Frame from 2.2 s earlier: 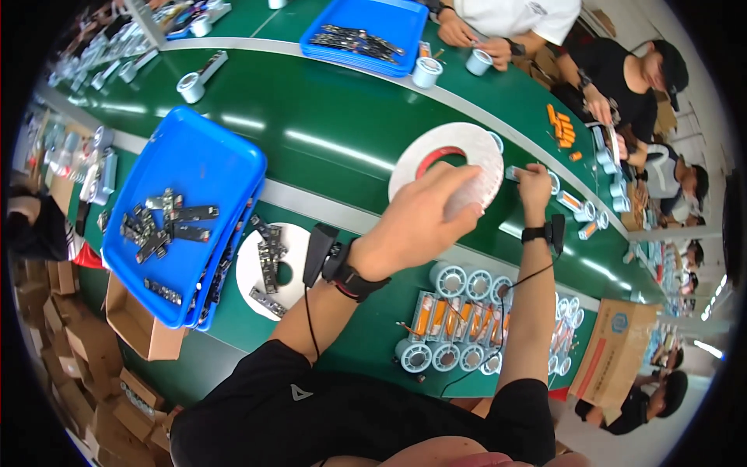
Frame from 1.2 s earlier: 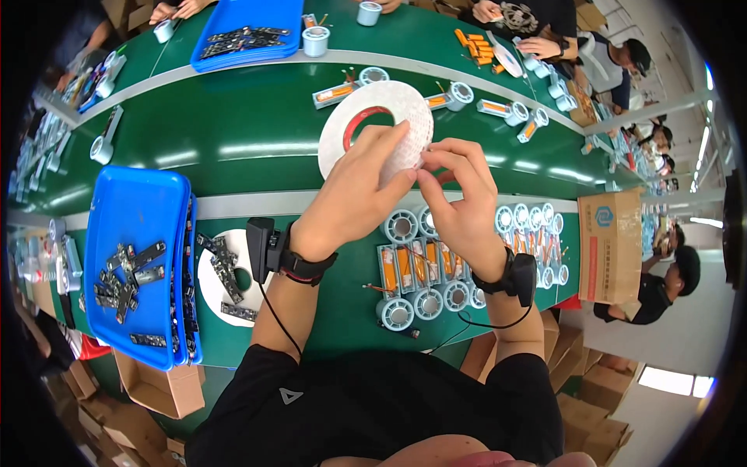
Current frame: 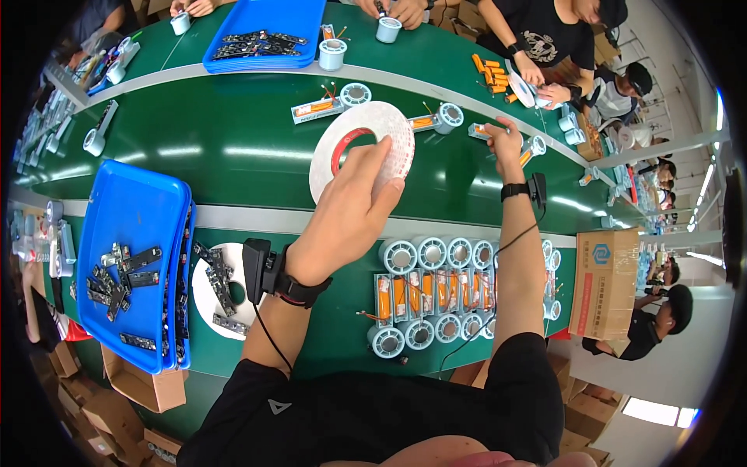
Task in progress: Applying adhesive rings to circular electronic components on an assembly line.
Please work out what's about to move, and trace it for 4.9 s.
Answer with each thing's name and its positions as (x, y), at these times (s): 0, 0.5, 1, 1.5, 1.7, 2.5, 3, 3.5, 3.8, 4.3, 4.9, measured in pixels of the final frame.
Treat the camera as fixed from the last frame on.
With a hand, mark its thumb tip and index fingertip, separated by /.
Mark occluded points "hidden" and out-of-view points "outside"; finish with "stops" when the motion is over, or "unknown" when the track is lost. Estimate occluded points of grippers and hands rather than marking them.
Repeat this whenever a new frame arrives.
white adhesive tape roll with red core: (362, 153) (363, 154) (353, 150) (364, 159) (356, 159) (403, 200) (376, 156) (380, 160) (376, 160) (376, 156) (400, 176)
left hand: (395, 181)/(385, 144) (401, 188)/(389, 147) (396, 184)/(383, 140) (404, 185)/(392, 143) (399, 186)/(389, 144) (429, 235)/(436, 198) (404, 191)/(403, 152) (408, 194)/(405, 156) (403, 193)/(402, 152) (409, 188)/(403, 148) (429, 226)/(438, 172)
right hand: (485, 124)/(494, 118) (470, 125)/(485, 119) (487, 125)/(490, 122) (466, 131)/(463, 119) (483, 128)/(485, 116) (437, 243)/(451, 231) (509, 153)/(520, 142) (469, 143)/(472, 129) (460, 140)/(470, 119) (479, 139)/(494, 124) (441, 229)/(452, 202)

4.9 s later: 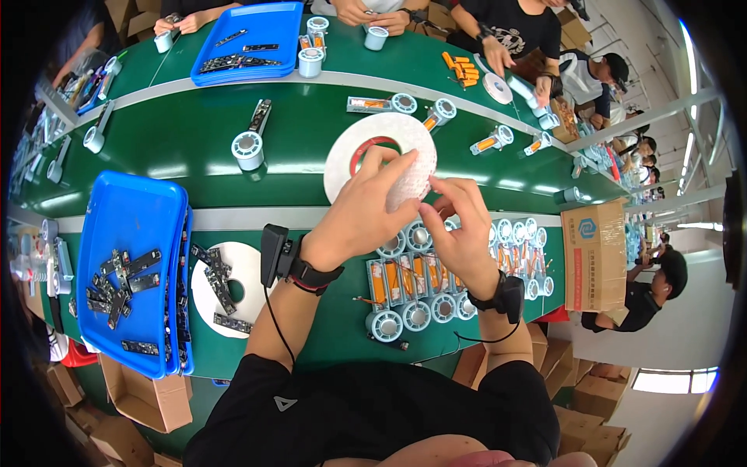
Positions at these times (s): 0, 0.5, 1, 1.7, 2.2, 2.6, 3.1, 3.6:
white adhesive tape roll with red core: (381, 162) (395, 182) (387, 166) (364, 162) (353, 151) (369, 163) (374, 165) (374, 179)
light blue handheld fan housing with orange battery: hidden (510, 142) (510, 142) (510, 142) (485, 134) (448, 139) stops
left hand: (413, 205)/(415, 155) (415, 213)/(427, 176) (407, 191)/(405, 156) (398, 187)/(390, 149) (395, 180)/(385, 139) (407, 181)/(399, 149) (415, 191)/(409, 156) (410, 203)/(407, 169)
right hand: (424, 207)/(431, 180) (432, 211)/(452, 195) (470, 139)/(478, 129) (457, 137)/(465, 122) (484, 139)/(496, 148) (484, 160)/(488, 167) (425, 190)/(427, 167) (418, 204)/(426, 197)

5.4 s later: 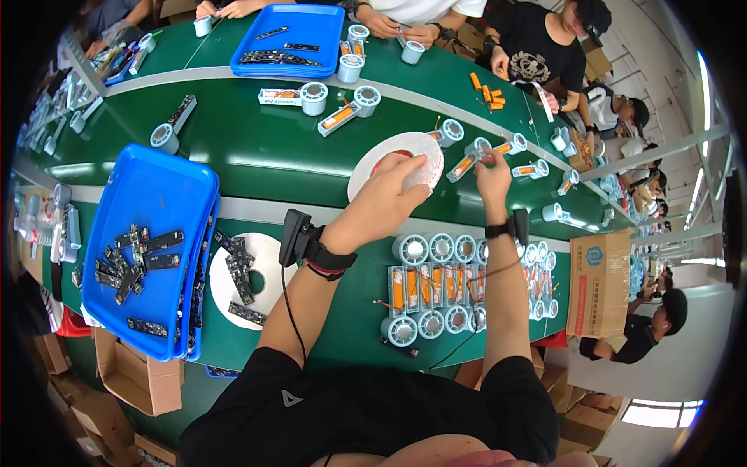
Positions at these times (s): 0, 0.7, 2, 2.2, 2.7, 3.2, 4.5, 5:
white adhesive tape roll with red core: (396, 170) (389, 156) (361, 166) (357, 161) (363, 169) (381, 161) (339, 144) (338, 144)
left hand: (421, 190)/(423, 160) (419, 177)/(415, 145) (400, 219)/(395, 156) (398, 208)/(391, 149) (403, 210)/(397, 157) (415, 201)/(406, 159) (360, 170)/(357, 140) (358, 169)/(359, 137)
right hand: (473, 161)/(484, 147) (458, 196)/(473, 187) (319, 263)/(308, 239) (317, 262)/(310, 237) (330, 314)/(320, 296) (422, 235)/(426, 214) (428, 123)/(437, 111) (416, 122)/(426, 108)

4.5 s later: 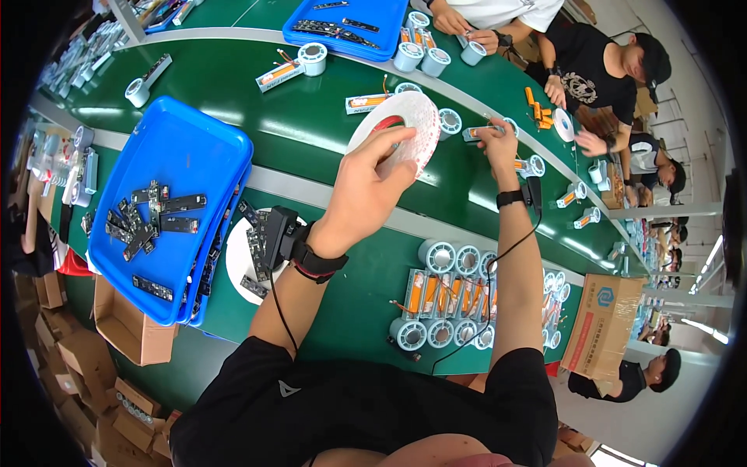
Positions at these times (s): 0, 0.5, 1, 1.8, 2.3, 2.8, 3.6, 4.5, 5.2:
white adhesive tape roll with red core: (393, 137) (392, 137) (382, 133) (390, 133) (382, 137) (367, 136) (363, 128) (428, 170) (446, 178)
left hand: (410, 168)/(412, 137) (408, 167)/(415, 135) (411, 162)/(410, 128) (426, 176)/(424, 128) (418, 180)/(418, 136) (405, 164)/(400, 130) (390, 151)/(385, 119) (445, 217)/(461, 174) (441, 216)/(460, 179)
right hand: (478, 131)/(489, 121) (466, 127)/(478, 115) (465, 118)/(483, 108) (439, 175)/(442, 154) (427, 182)/(436, 171) (471, 161)/(494, 142) (449, 126)/(468, 119) (457, 218)/(467, 210) (531, 168)/(541, 161)

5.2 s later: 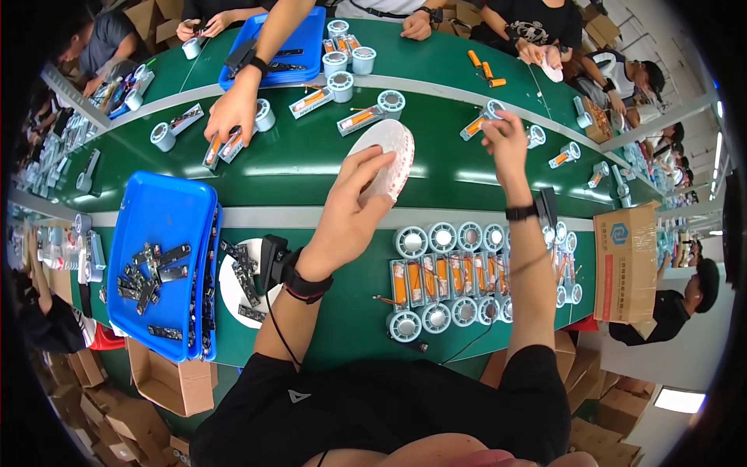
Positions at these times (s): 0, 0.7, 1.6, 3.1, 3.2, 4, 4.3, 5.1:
white adhesive tape roll with red core: (378, 165) (352, 162) (355, 168) (359, 169) (358, 169) (354, 166) (375, 179) (362, 170)
left hand: (386, 202)/(393, 161) (381, 198)/(382, 154) (389, 194)/(391, 157) (380, 185)/(382, 153) (381, 183)/(382, 152) (386, 195)/(394, 154) (403, 216)/(416, 173) (398, 192)/(399, 153)
right hand: (484, 125)/(493, 114) (460, 121)/(467, 106) (403, 199)/(403, 182) (468, 131)/(477, 116) (475, 125)/(484, 112) (402, 199)/(403, 182) (415, 213)/(424, 202) (499, 140)/(508, 132)

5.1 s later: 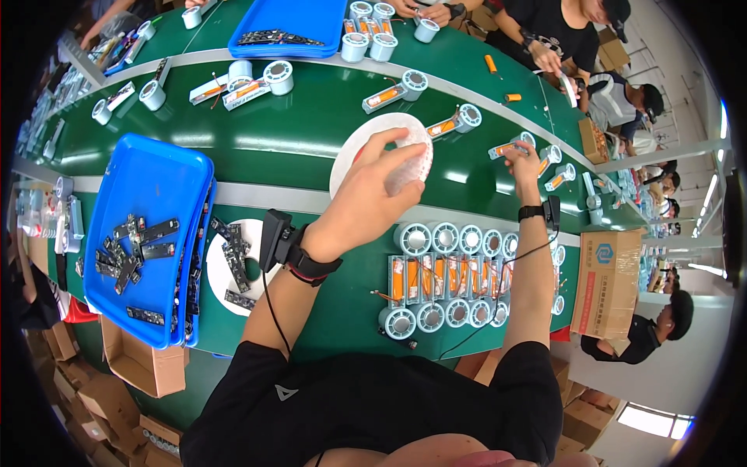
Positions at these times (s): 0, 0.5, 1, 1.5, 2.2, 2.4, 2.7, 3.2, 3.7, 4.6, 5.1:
white adhesive tape roll with red core: (382, 160) (371, 158) (379, 162) (417, 180) (403, 189) (409, 188) (405, 188) (391, 179) (396, 181) (396, 173) (417, 176)
left hand: (416, 189)/(422, 148) (411, 189)/(417, 150) (424, 195)/(428, 155) (450, 216)/(455, 176) (438, 237)/(458, 194) (445, 237)/(460, 200) (438, 236)/(453, 204) (422, 212)/(437, 183) (426, 212)/(440, 180) (427, 201)/(435, 168) (443, 217)/(456, 177)
right hand: (504, 148)/(514, 142) (492, 144)/(505, 131) (509, 150)/(520, 140) (483, 204)/(487, 192) (450, 231)/(461, 223) (458, 229)/(467, 221) (450, 232)/(458, 224) (531, 188)/(547, 173) (491, 148)/(499, 134) (491, 137)/(497, 126) (449, 210)/(461, 183)

